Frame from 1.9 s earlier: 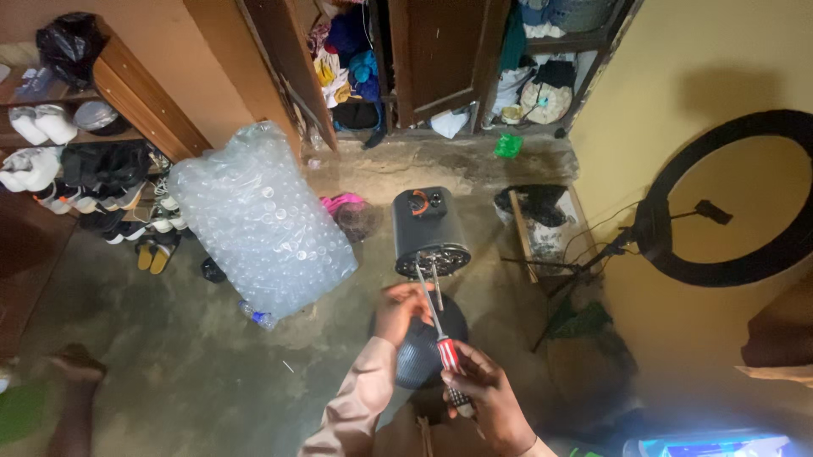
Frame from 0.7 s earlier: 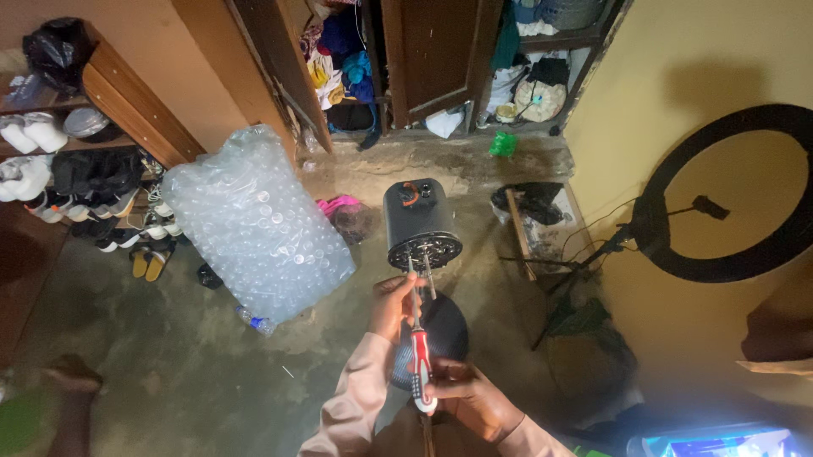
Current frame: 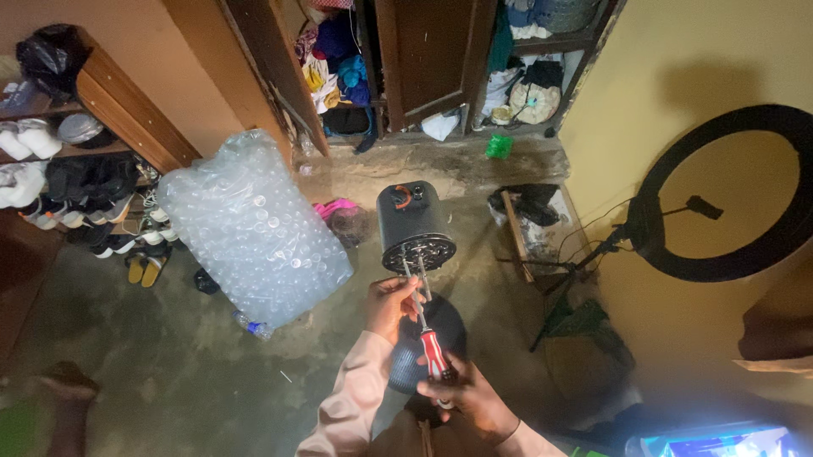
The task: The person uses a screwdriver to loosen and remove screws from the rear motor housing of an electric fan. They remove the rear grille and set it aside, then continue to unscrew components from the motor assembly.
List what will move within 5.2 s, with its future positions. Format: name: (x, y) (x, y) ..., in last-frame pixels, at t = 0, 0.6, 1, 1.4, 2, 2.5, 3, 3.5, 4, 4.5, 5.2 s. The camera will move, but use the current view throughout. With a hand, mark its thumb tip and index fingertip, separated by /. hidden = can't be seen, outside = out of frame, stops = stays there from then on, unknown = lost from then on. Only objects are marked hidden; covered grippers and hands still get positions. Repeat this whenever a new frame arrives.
left hand: (413, 278)/(419, 285) (408, 276)/(417, 280) (411, 275)/(419, 279) (408, 269)/(411, 269) (404, 264)/(410, 261) (395, 261)/(399, 262) (398, 259)/(403, 259) stops
right hand: (424, 382)/(417, 359) (440, 372)/(421, 356) (438, 370)/(428, 349) (428, 379)/(429, 337) (447, 367)/(423, 351) (434, 367)/(424, 353) (434, 370)/(445, 340) (446, 357)/(434, 348) (455, 353)/(432, 344) (454, 349)/(430, 346) (442, 352)/(433, 350)

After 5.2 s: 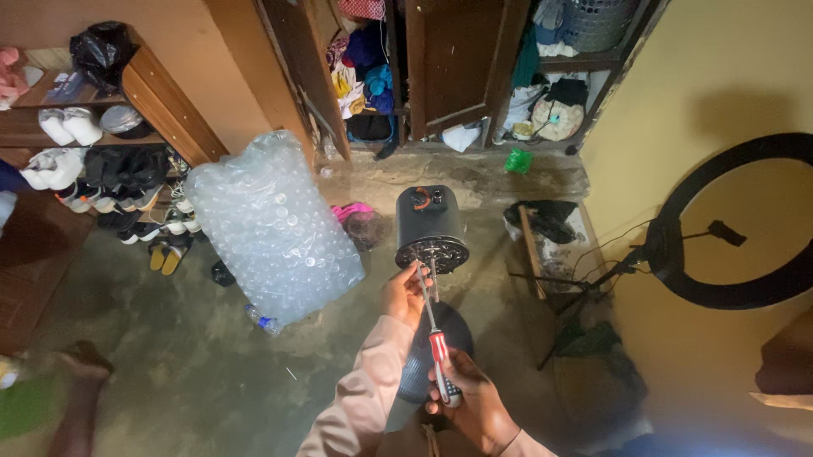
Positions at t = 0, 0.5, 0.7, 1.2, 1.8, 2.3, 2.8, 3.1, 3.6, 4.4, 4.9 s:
screwdriver with red and white flag handle: (436, 338) (427, 338) (435, 338) (425, 340) (436, 336) (440, 341) (451, 348) stops
left hand: (412, 266)/(419, 266) (416, 264)/(423, 263) (418, 265)/(421, 264) (413, 267)/(420, 263) (412, 265)/(418, 265) (409, 264)/(416, 267) (405, 277)/(417, 273) (426, 291)/(433, 289) (430, 294)/(431, 281) stops
right hand: (448, 359)/(439, 357) (438, 372)/(425, 361) (426, 379)/(423, 353) (432, 371)/(421, 369) (446, 365)/(431, 352) (447, 374)/(440, 363) (457, 382)/(451, 367) (458, 378)/(452, 367) (456, 387)/(450, 370) (457, 377)/(450, 372) (470, 369)/(443, 362)

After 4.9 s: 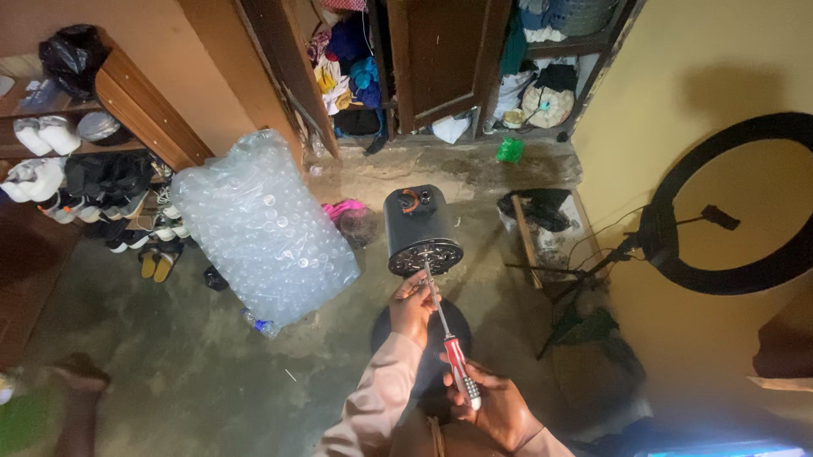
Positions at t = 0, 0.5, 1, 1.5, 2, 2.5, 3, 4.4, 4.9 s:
screwdriver with red and white flag handle: (451, 341) (447, 339) (454, 336) (453, 338) (452, 340) (463, 333) (438, 338) (451, 340) (452, 360)
left hand: (427, 287)/(426, 274) (427, 279)/(428, 285) (423, 284)/(428, 287) (427, 284)/(427, 287) (434, 290)/(428, 297) (426, 280)/(433, 292) (432, 293)/(435, 295) (433, 284)/(434, 300) (438, 308)/(443, 323)
right hand: (469, 365)/(442, 358) (443, 377)/(450, 349) (474, 359)/(449, 347) (461, 368)/(452, 351) (452, 375)/(449, 366) (467, 368)/(475, 335) (456, 367)/(434, 348) (451, 371)/(449, 367) (448, 390)/(463, 376)

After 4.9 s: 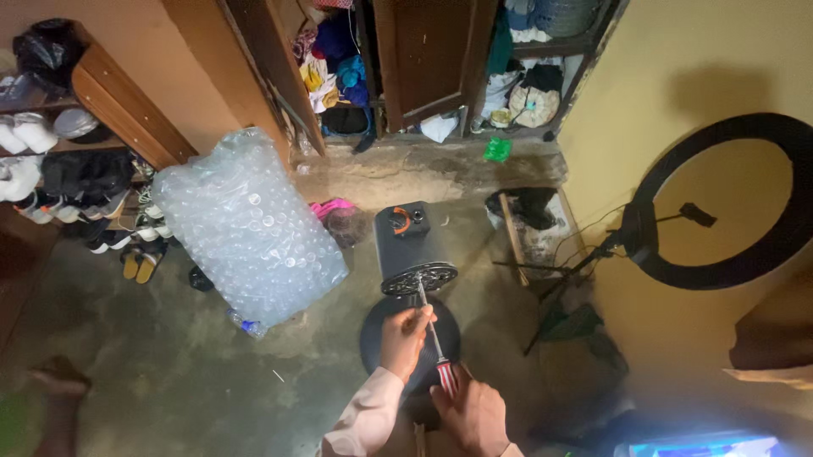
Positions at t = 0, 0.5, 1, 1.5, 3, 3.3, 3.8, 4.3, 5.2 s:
screwdriver with red and white flag handle: (442, 362) (449, 356) (445, 364) (447, 369) (441, 342) (440, 342) stops
dark grey fan motor housing: (413, 248) (412, 245) (412, 250) (412, 255) (409, 234) stops
left hand: (428, 310)/(433, 324) (428, 307)/(432, 321) (430, 311)/(433, 327) (428, 316)/(431, 331) (410, 281)/(420, 281) (408, 280)/(415, 278) stops
right hand: (438, 392)/(453, 377) (458, 378)/(457, 362) (440, 387)/(441, 387) (438, 384)/(445, 386) (447, 376)/(443, 357) (460, 360)/(446, 357) (445, 376)/(438, 359) (447, 373)/(436, 357) (457, 374)/(437, 358)

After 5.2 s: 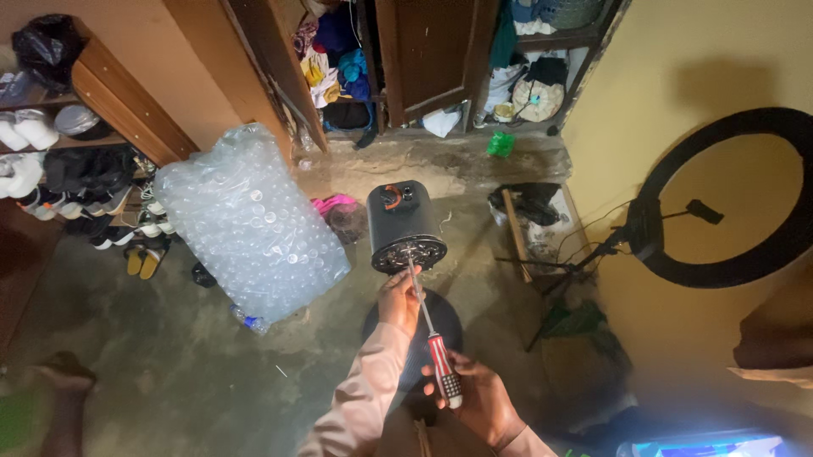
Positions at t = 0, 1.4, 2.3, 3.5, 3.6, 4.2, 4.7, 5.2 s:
screwdriver with red and white flag handle: (434, 339) (435, 337) (448, 358) (457, 362) (453, 356) (449, 353) (446, 350) (442, 345)
left hand: (410, 274)/(415, 270) (403, 267)/(403, 275) (400, 288)/(407, 288) (405, 297)/(419, 302) (403, 294)/(416, 297) (417, 293)/(416, 292) (408, 285)/(412, 291) (420, 284)/(429, 292)
right hand: (456, 367)/(436, 352) (451, 362)/(437, 346) (465, 379)/(454, 364) (475, 375)/(460, 368) (470, 372)/(454, 367) (464, 370)/(448, 364) (462, 361)/(441, 355) (453, 358)/(435, 344)

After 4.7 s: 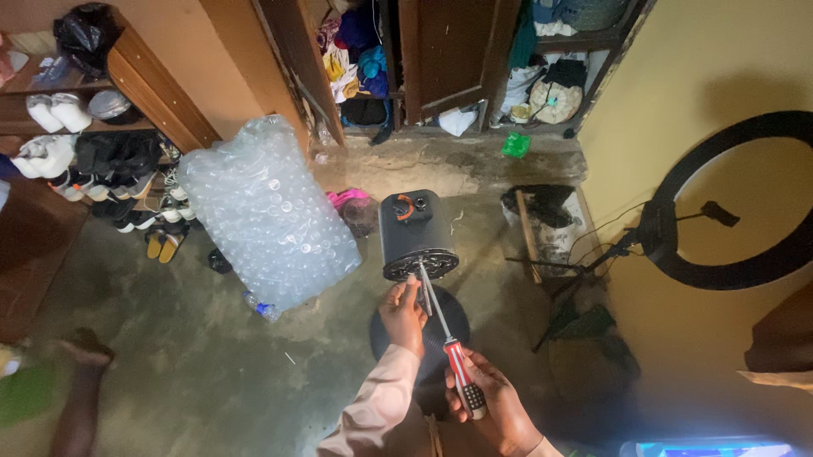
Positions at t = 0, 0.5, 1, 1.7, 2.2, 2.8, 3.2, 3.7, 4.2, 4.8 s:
screwdriver with red and white flag handle: (452, 345) (449, 340) (455, 334) (441, 328) (438, 326) (445, 322) (445, 324) (440, 323) (443, 330) (446, 328)
left hand: (417, 280)/(421, 286) (429, 279)/(437, 287) (427, 279)/(430, 281) (431, 272)/(433, 277) (431, 267)/(437, 275) (431, 261)/(432, 274) (435, 262)/(433, 277) (423, 257)/(429, 265) (423, 259)/(429, 271) (427, 258)/(435, 268)
right hand: (468, 356)/(448, 350) (460, 353)/(442, 338) (471, 347)/(451, 346) (461, 358)/(436, 343) (453, 358)/(436, 342) (447, 356)/(450, 331) (445, 365)/(455, 337) (466, 353)/(443, 323) (465, 366)/(449, 334) (469, 358)/(447, 340)

